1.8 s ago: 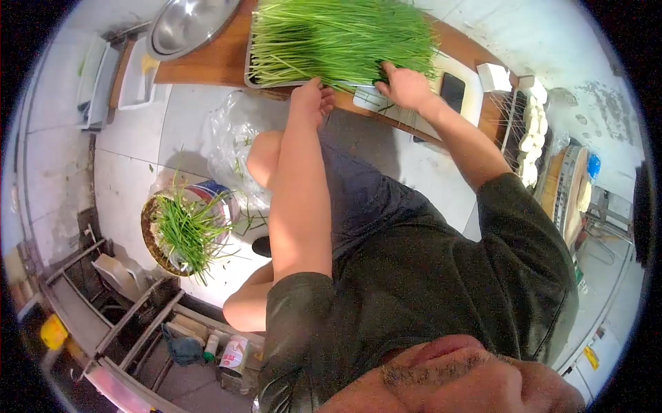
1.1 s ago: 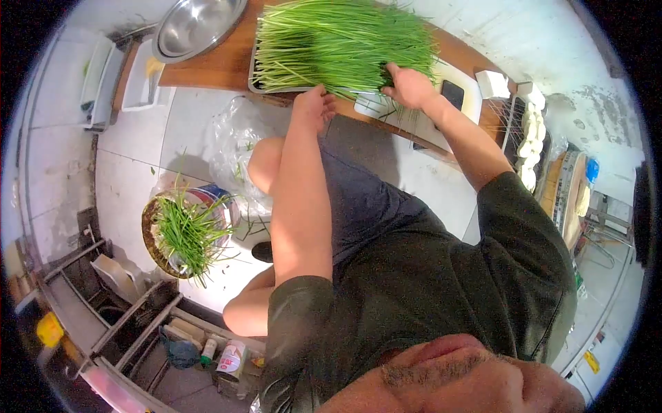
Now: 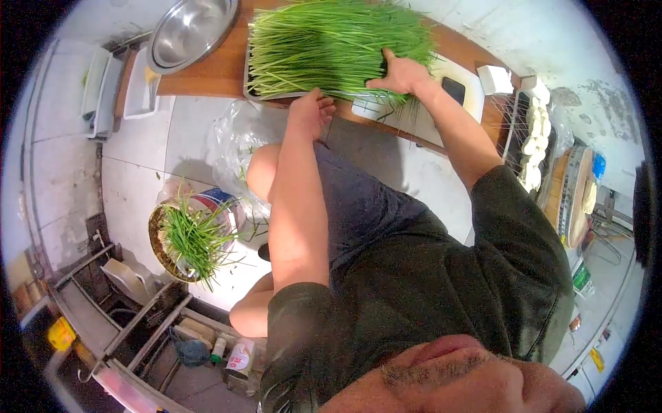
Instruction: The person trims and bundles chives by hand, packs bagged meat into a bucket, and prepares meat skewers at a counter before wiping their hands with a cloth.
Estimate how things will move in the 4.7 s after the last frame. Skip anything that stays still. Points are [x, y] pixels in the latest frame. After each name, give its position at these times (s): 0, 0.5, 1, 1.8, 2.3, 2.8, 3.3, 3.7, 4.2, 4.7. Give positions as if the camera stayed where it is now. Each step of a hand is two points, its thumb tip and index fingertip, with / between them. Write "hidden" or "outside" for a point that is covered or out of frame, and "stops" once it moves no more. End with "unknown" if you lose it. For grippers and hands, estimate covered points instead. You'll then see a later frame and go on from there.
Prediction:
left hand: [317, 89]/[323, 94] [317, 89]/[324, 95] [319, 90]/[324, 94] [313, 86]/[314, 84] [320, 85]/[324, 87] stops
right hand: [371, 85]/[390, 51] [371, 90]/[391, 59] [382, 63]/[383, 48] [378, 68]/[378, 61] [377, 71]/[374, 63] [377, 55]/[371, 46] [368, 83]/[361, 79] [376, 64]/[372, 60] [376, 59]/[369, 44] [326, 76]/[313, 56]

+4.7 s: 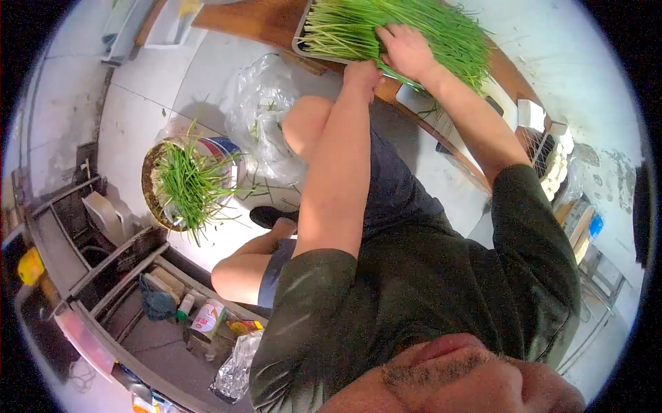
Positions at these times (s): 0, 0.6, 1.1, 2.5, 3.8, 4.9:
small bunch of green chives: hidden hidden hidden [403, 22] [494, 28] [492, 27]
left hand: [374, 59]/[378, 62] [375, 62]/[381, 60] [371, 63]/[377, 61] [374, 71]/[375, 69] [373, 65]/[373, 65] [371, 51]/[370, 49]
right hand: [387, 55]/[381, 31] [381, 49]/[381, 45] [383, 49]/[381, 41] [392, 25]/[388, 14] outside/[482, 1] [471, 20]/[475, 21]

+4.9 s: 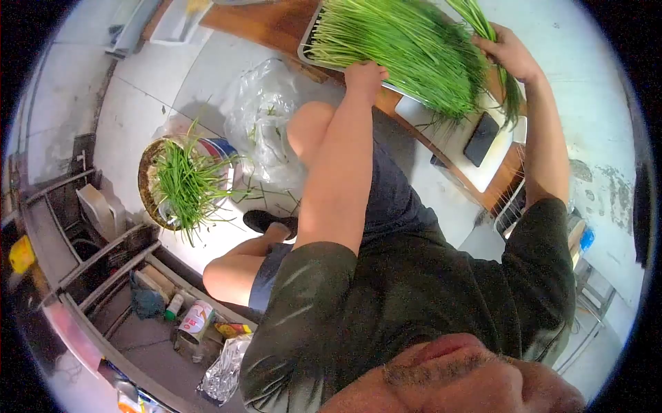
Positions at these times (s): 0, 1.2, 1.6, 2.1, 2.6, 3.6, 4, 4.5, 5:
small bunch of green chives: [494, 46] [261, 176] [314, 193] [323, 196] [316, 200] [190, 311] [186, 304] [185, 318] [186, 309]
left hand: [374, 63]/[374, 61] [207, 173]/[215, 172] [282, 190]/[286, 189] [303, 189]/[310, 185] [279, 202]/[283, 201] [162, 295]/[156, 287] [163, 289]/[152, 281] [166, 299]/[158, 291] [163, 295]/[160, 283]
right hand: [474, 38]/[478, 40] [268, 202]/[251, 177] [282, 221]/[288, 215] [287, 212]/[296, 209] [302, 213]/[294, 206] [159, 319]/[156, 308] [141, 309]/[137, 294] [135, 316]/[109, 315] [122, 310]/[114, 293]

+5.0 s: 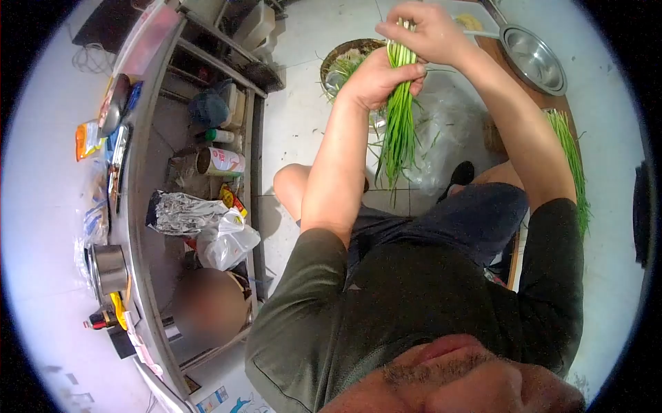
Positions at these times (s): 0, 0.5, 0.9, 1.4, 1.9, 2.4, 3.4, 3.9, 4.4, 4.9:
small bunch of green chives: [400, 95] [412, 83] [409, 86] [408, 76] [419, 65] [430, 61] [446, 47] [443, 41] [445, 30] [607, 145]
left hand: [424, 70]/[423, 67] [425, 70]/[436, 72] [429, 71]/[434, 70] [430, 47]/[432, 51] [392, 45]/[437, 75] [428, 77]/[442, 86] [426, 72]/[444, 78] [427, 69]/[433, 81] [383, 48]/[382, 52] [345, 47]/[341, 52]
right hand: [387, 29]/[390, 23] [398, 18]/[409, 16] [395, 9]/[406, 9] outside/[387, 7] outside outside outside outside outside unknown

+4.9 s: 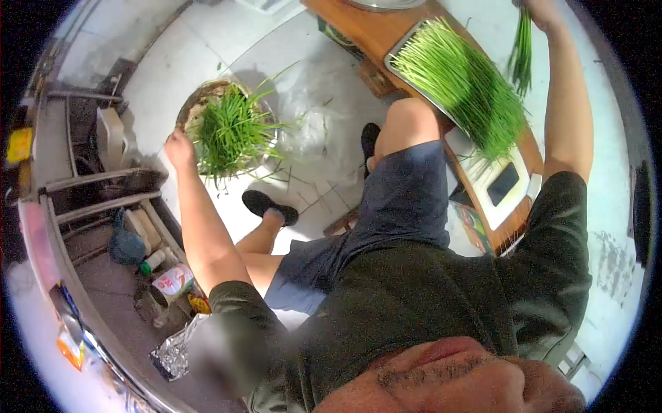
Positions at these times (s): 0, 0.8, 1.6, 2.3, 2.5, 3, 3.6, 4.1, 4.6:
clear plastic bag: [319, 122] [319, 122] [319, 122] [319, 122] [319, 122] [319, 122] [322, 129] [343, 136] [334, 163]
left hand: [178, 128]/[180, 131] [202, 165]/[201, 161] [170, 146]/[189, 136] [255, 195]/[258, 187] [307, 185]/[296, 187] [291, 164]/[276, 161] [331, 179]/[310, 165] [288, 183]/[273, 174] [321, 185]/[317, 182]
right hand: outside [411, 59]/[426, 53] [428, 70]/[437, 58] [336, 59]/[348, 46] [318, 80]/[341, 74] [310, 84]/[325, 80] [327, 110]/[330, 110] [349, 162]/[356, 157] [311, 179]/[316, 182]

